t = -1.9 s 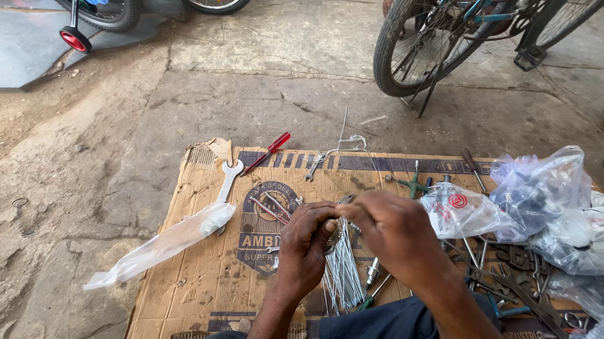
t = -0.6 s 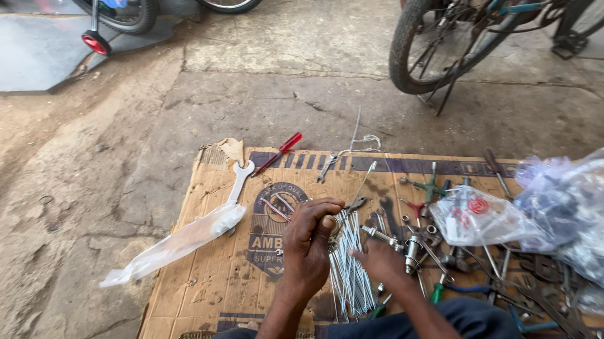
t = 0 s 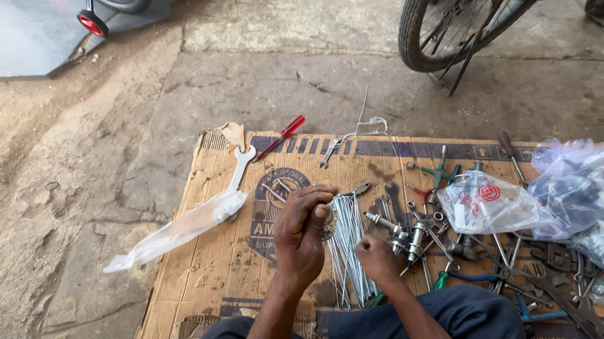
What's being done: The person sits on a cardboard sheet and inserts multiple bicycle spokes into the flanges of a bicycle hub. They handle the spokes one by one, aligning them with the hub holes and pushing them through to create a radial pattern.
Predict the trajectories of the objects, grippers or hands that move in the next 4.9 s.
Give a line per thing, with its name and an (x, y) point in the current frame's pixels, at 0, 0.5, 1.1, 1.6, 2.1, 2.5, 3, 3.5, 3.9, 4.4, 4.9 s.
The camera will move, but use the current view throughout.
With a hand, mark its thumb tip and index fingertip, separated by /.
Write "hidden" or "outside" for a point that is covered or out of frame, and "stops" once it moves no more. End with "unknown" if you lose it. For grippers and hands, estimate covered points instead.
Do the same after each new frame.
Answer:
silver bicycle hub with spokes: (328, 224) (337, 233) (337, 232) (337, 230) (332, 244) (315, 235) (315, 236) (318, 234) (328, 228) (380, 197) (373, 222)
single silver spoke: hidden (490, 134) (342, 179) hidden hidden hidden hidden hidden hidden hidden hidden
left hand: (325, 204)/(330, 197) (342, 214)/(347, 207) (342, 214)/(346, 207) (340, 212)/(344, 205) (330, 221)/(335, 212) (312, 210)/(319, 200) (309, 209)/(317, 201) (312, 211)/(318, 203) (346, 250)/(331, 199) (326, 230)/(322, 226) (320, 127)/(316, 138)
right hand: (357, 247)/(359, 249) (419, 183)/(421, 171) (350, 210)/(351, 200) (317, 267)/(342, 207) (312, 267)/(322, 224) (319, 259)/(322, 232) (314, 266)/(316, 233) (323, 255)/(326, 228) (338, 233)/(343, 218) (402, 191)/(403, 176) (393, 218)/(380, 198)

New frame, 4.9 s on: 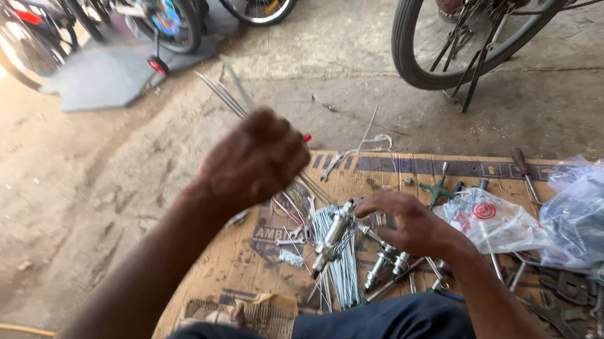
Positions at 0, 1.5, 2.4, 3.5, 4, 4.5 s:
silver bicycle hub with spokes: (334, 235) (274, 256) (266, 267) (262, 280) (263, 293) (267, 291)
bunch of silver spokes: hidden hidden (355, 246) (395, 236) (365, 313) (343, 299)
left hand: (287, 152)/(280, 162) (252, 237)/(264, 236) (185, 253)/(236, 256) (194, 242)/(232, 254) (177, 247)/(220, 265) (187, 244)/(228, 260)
right hand: (367, 232)/(356, 214) (365, 250)/(368, 244) (351, 249)/(355, 254) (384, 233)/(385, 230) (356, 306)/(350, 288) (311, 290)/(309, 270)

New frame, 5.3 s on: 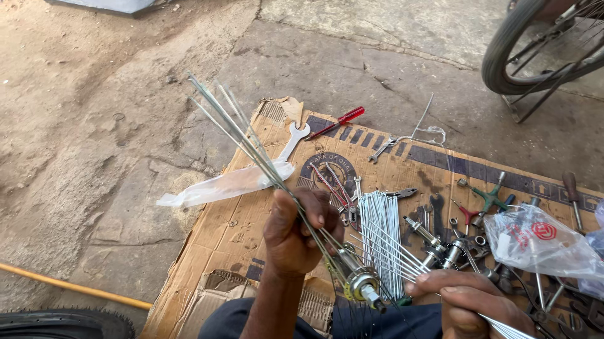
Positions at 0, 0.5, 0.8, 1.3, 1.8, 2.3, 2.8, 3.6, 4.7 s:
silver bicycle hub with spokes: (357, 276) (354, 271) (354, 271) (355, 273) (338, 247) (335, 243) (335, 245) (338, 246) (349, 221)
bunch of silver spokes: (448, 298) (446, 284) (449, 286) (450, 288) (452, 251) (487, 285) (485, 274) (453, 266) (480, 266)
left hand: (273, 194)/(313, 225) (278, 194)/(318, 224) (278, 193)/(317, 222) (277, 194)/(316, 223) (269, 163)/(295, 180) (273, 159)/(298, 177) (279, 160)/(302, 178) (279, 160)/(303, 177) (236, 186)/(280, 193)
right hand: (456, 313)/(450, 288) (462, 317)/(458, 280) (478, 307)/(466, 274) (475, 308)/(461, 276) (421, 248)/(412, 236) (478, 290)/(444, 269) (454, 278)/(424, 263) (392, 253)/(379, 237) (451, 254)/(428, 239)

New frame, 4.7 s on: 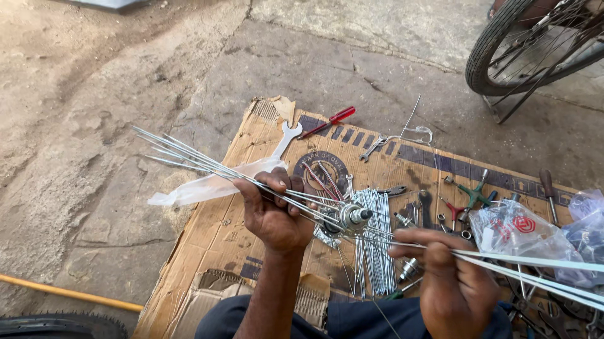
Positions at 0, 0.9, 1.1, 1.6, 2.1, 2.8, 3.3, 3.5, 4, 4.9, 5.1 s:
silver bicycle hub with spokes: (345, 218) (347, 216) (347, 214) (348, 212) (346, 211) (354, 219) (350, 217) (348, 217) (351, 219) (384, 260) (372, 250)
bunch of silver spokes: (467, 256) (474, 228) (470, 225) (458, 228) (435, 229) (462, 245) (432, 254) hidden hidden hidden hidden
left hand: (235, 184)/(279, 191) (236, 180)/(280, 187) (236, 182)/(281, 187) (236, 184)/(281, 188) (235, 182)/(276, 186) (247, 183)/(288, 190) (244, 182)/(284, 188) (241, 181)/(280, 188) (242, 185)/(282, 191) (354, 231)/(361, 235) (300, 205)/(331, 218)
right hand: (442, 246)/(419, 233) (451, 224)/(434, 213) (448, 220)/(434, 208) (428, 221)/(417, 215) (387, 239)/(394, 229) (416, 244)/(404, 223) (379, 249)/(388, 211) (402, 262)/(420, 218) (364, 252)/(375, 243) (369, 244)/(392, 229) (372, 245)/(385, 238)

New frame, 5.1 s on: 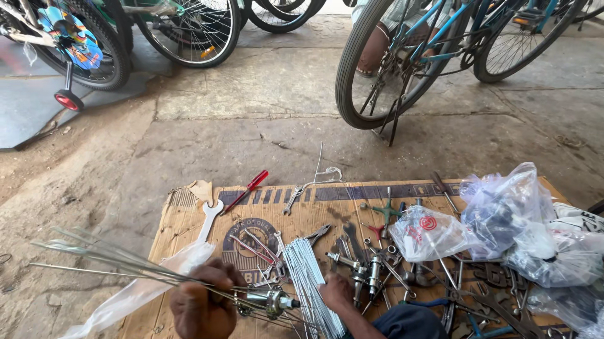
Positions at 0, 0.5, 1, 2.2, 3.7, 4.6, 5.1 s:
silver bicycle hub with spokes: (269, 301) (244, 293) (249, 285) (253, 283) (256, 284) (257, 292) (257, 292)
bunch of silver spokes: hidden (335, 270) (394, 300) (320, 303) (309, 318) (345, 269) (342, 255)
left hand: (182, 289)/(226, 287) (148, 295)/(194, 283) (136, 296)/(183, 283) (141, 294)/(186, 281) (150, 289)/(193, 279) (151, 278)/(190, 277) (151, 280)/(191, 277)
right hand: (319, 285)/(329, 274) (334, 278)/(337, 283) (412, 296)/(386, 294) (272, 310)/(270, 297) (277, 323)/(281, 311) (344, 274)/(339, 252) (343, 260)/(331, 247)

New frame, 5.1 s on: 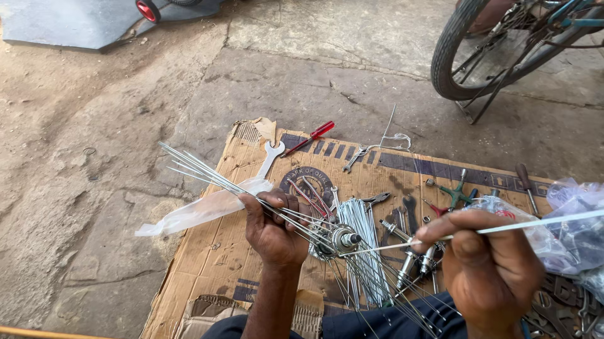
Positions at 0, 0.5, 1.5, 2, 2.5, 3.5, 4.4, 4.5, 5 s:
silver bicycle hub with spokes: (337, 240) (336, 238) (310, 233) (313, 234) (309, 234) (318, 229) (325, 229) stops
bunch of silver spokes: hidden hidden hidden hidden (382, 221) (461, 290) (466, 243) (466, 237) (456, 223)
left hand: (240, 199)/(277, 207) (240, 194)/(275, 204) (217, 191)/(251, 198) (220, 188)/(255, 197) (217, 187)/(252, 196) (222, 193)/(257, 200) (227, 199)/(266, 204) stops
right hand: (469, 239)/(452, 220) (418, 215)/(411, 199) (363, 239)/(369, 246) (361, 237)/(371, 229) (382, 225)/(376, 229) (450, 288)/(436, 273) (449, 236)/(431, 229) (450, 228)/(429, 224) (436, 215)/(416, 216)

